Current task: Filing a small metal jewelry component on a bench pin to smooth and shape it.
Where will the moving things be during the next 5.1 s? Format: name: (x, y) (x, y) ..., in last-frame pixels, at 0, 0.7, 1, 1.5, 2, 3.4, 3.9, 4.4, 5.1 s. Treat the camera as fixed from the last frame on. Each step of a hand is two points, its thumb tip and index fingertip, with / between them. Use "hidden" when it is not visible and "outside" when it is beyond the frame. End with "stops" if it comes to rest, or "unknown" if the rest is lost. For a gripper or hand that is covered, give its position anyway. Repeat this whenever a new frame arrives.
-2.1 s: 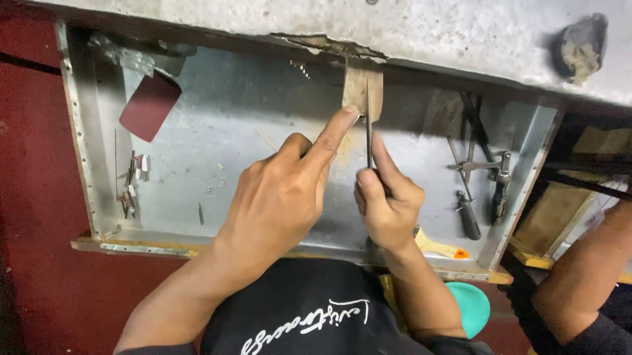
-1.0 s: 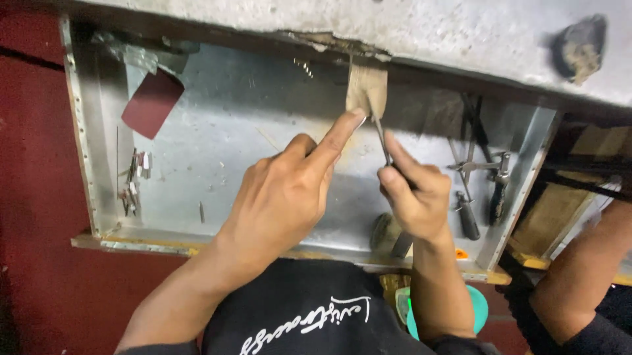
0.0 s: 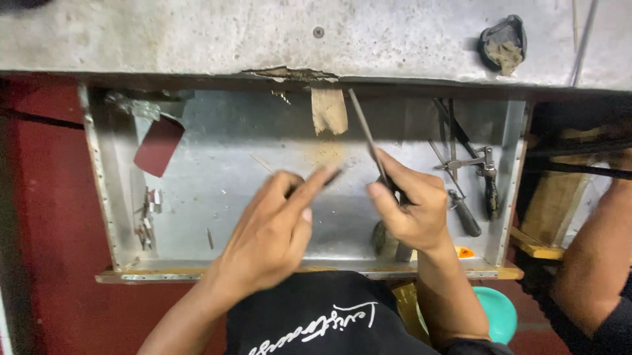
metal hand file: (373, 151) (365, 169) (361, 167) (392, 166) (396, 185) (369, 242) (372, 218) (395, 218) (385, 228)
red-handled pliers: (308, 187) (290, 154) (288, 156) (255, 241) (225, 190) (312, 233) (309, 236) (299, 245) (305, 246)
small metal jewelry component: (343, 169) (338, 130) (336, 132) hidden hidden (340, 250) (344, 237) (333, 239) (342, 243)
left hand: (307, 210)/(332, 167) (278, 152)/(331, 126) (281, 160)/(329, 129) (243, 263)/(263, 232) (226, 200)/(218, 189) (334, 256)/(333, 231) (340, 239)/(331, 220) (332, 243)/(319, 229) (341, 250)/(326, 231)
right hand: (368, 187)/(375, 152) (372, 194)/(372, 166) (366, 190)/(367, 162) (390, 186)/(403, 160) (394, 204)/(393, 180) (348, 251)/(348, 245) (353, 235)/(347, 234) (372, 233)/(358, 215) (350, 245)/(347, 236)

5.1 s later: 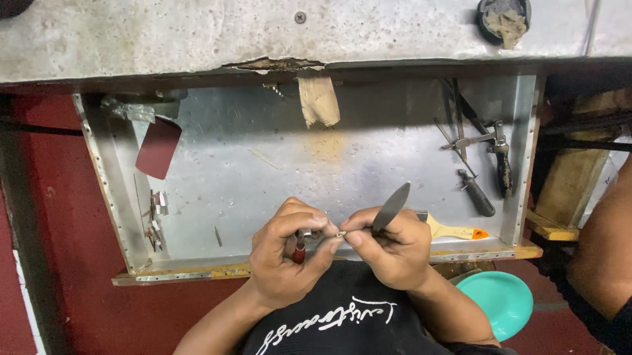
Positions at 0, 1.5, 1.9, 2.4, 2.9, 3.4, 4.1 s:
metal hand file: (385, 215) (402, 192) (391, 180) (354, 157) (352, 158) (344, 142) (345, 145)
red-handled pliers: (301, 240) (317, 234) (317, 227) (275, 147) (277, 142) stops
small metal jewelry component: (341, 234) (356, 211) (352, 202) (323, 124) (325, 120) stops
left hand: (339, 240)/(322, 223) (315, 248)/(341, 207) (312, 234)/(334, 194) (274, 151)/(311, 120) (278, 135)/(318, 116) (263, 137)/(318, 115) (263, 137)/(318, 111)
right hand: (350, 235)/(347, 226) (365, 209)/(359, 203) (367, 204)/(361, 195) (367, 186)/(365, 164) (366, 187)/(366, 165) (364, 176)/(361, 156) (361, 180)/(363, 156)

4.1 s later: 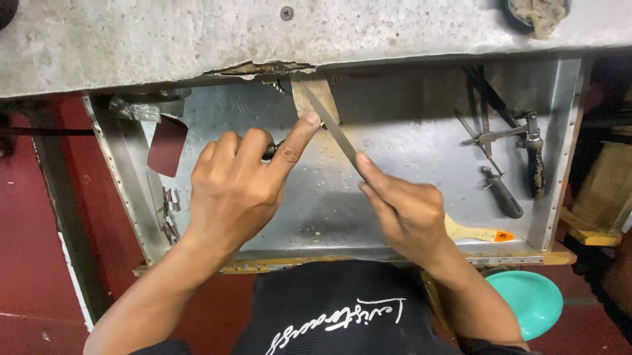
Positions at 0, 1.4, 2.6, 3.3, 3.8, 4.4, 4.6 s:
metal hand file: (348, 149) (351, 152) (360, 166) (348, 152) (356, 162) (351, 159) (359, 164)

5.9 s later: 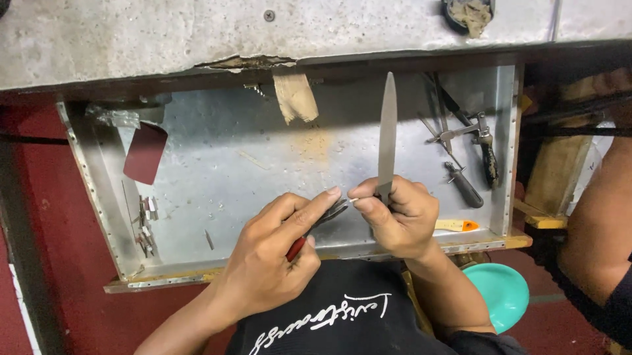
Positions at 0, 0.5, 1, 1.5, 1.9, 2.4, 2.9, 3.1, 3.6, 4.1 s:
metal hand file: (386, 163) (384, 156) (386, 149) (352, 148) (342, 166) (340, 157) (339, 172) (331, 144) (338, 161) (339, 160)
red-handled pliers: (308, 232) (311, 227) (313, 225) (284, 159) (283, 147) (286, 145) (292, 138) (291, 140) (261, 144) (265, 145)
small metal jewelry component: (353, 200) (346, 191) (348, 192) (303, 132) (305, 120) (305, 119) (307, 119) (306, 119) (310, 117) (312, 118)
left hand: (307, 235)/(333, 192) (310, 244)/(334, 189) (312, 248)/(325, 200) (283, 180)/(294, 133) (280, 165)/(293, 120) (279, 165)/(295, 120) (280, 165)/(296, 120) (280, 165)/(294, 120) (262, 145)/(299, 119) (247, 141)/(304, 122)
right hand: (360, 199)/(356, 192) (355, 194)/(352, 185) (354, 192)/(352, 185) (355, 178)/(356, 148) (353, 196)/(353, 170) (348, 186)/(350, 161) (344, 198)/(347, 176) (338, 179)/(342, 154) (353, 195)/(351, 165) (355, 191)/(351, 162)

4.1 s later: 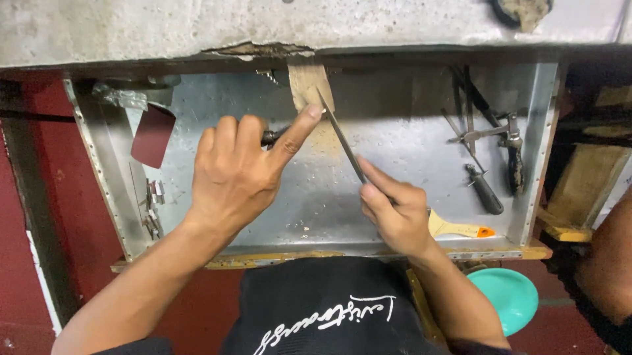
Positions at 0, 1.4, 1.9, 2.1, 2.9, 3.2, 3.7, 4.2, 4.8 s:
metal hand file: (351, 156) (349, 146) (365, 155) (350, 146) (351, 144) (354, 139) (343, 157) (336, 153) (403, 136)
red-handled pliers: (272, 137) (272, 137) (272, 142) (281, 138) hidden hidden hidden hidden (306, 204)
small metal jewelry component: (324, 110) (323, 115) (323, 113) (305, 105) (307, 105) (307, 102) (305, 104) (302, 106) (335, 177)
left hand: (253, 132)/(315, 115) (248, 131)/(317, 111) (280, 150)/(310, 111) (281, 155)/(297, 106) (280, 154)/(297, 101) (278, 155)/(296, 102) (282, 156)/(294, 103) (280, 155)/(292, 102) (303, 219)/(330, 168)
right hand: (365, 190)/(363, 159) (364, 181)/(362, 150) (372, 191)/(377, 163) (363, 187)/(365, 157) (360, 178)/(363, 148) (368, 176)/(367, 149) (347, 191)/(351, 163) (338, 187)/(347, 159) (369, 172)/(370, 159)

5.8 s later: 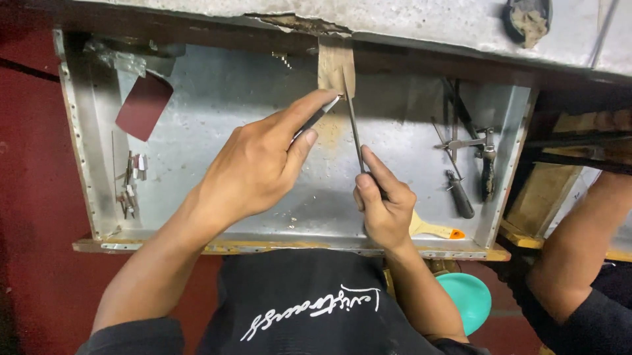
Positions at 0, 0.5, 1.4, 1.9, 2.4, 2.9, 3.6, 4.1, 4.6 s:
metal hand file: (357, 144) (352, 144) (364, 144) (365, 145) (365, 145) (362, 145) (358, 136) (357, 132) (352, 128)
red-handled pliers: (305, 127) (310, 121) (288, 122) (295, 110) (297, 108) (302, 114) (308, 106) stops
small metal jewelry component: (341, 97) (338, 94) (341, 98) (348, 89) (350, 86) (350, 89) (350, 85) (348, 87) (348, 90)
left hand: (311, 136)/(331, 92) (310, 136)/(329, 93) (292, 121)/(327, 92) (264, 107)/(336, 80) (266, 102)/(336, 76) (277, 108)/(342, 75) (283, 108)/(342, 68) (281, 104)/(340, 71) (279, 104)/(344, 69)
right hand: (363, 178)/(368, 151) (355, 175)/(360, 150) (371, 184)/(374, 148) (375, 181)/(375, 150) (374, 178)/(374, 146) (368, 172)/(374, 150) (367, 163)/(368, 142) (368, 160)/(369, 140) (362, 161)/(367, 136)

